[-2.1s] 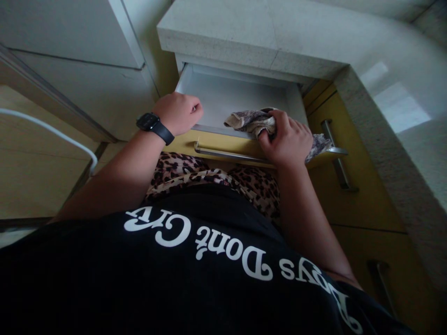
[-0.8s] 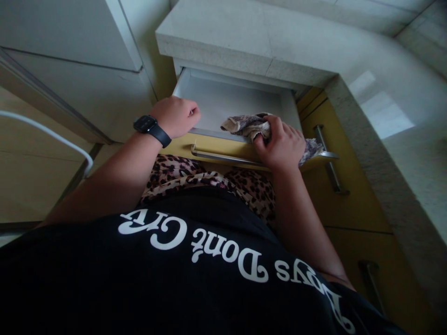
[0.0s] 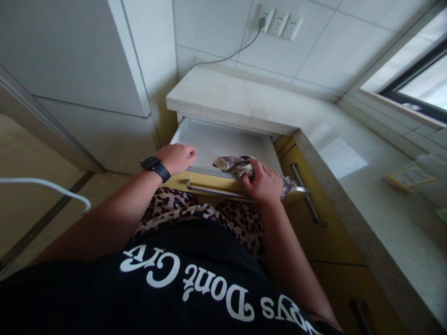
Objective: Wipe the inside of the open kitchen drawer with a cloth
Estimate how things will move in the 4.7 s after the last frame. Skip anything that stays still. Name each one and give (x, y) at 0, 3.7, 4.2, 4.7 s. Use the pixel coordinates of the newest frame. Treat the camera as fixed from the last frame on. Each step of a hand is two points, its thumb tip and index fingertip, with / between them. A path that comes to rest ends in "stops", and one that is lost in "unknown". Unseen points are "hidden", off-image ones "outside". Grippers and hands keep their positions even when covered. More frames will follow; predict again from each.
patterned purple and cream cloth: (244, 169) (253, 169) (250, 168) (255, 158)
right hand: (245, 174)/(249, 161) (252, 169)/(255, 163) (252, 170)/(254, 161) (255, 165)/(259, 152)

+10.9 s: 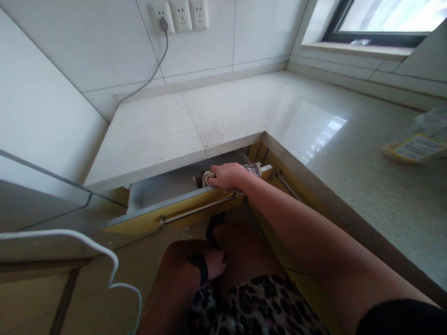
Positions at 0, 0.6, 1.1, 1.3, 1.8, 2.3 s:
patterned purple and cream cloth: (210, 178) (232, 192) (236, 197) stops
left hand: (229, 267)/(228, 263) (167, 166)/(170, 156) (182, 144)/(165, 139) (182, 137)/(166, 131) (178, 133)/(168, 128) (179, 133)/(169, 128)
right hand: (207, 179)/(215, 175) (233, 196)/(233, 188) (241, 206)/(237, 193) stops

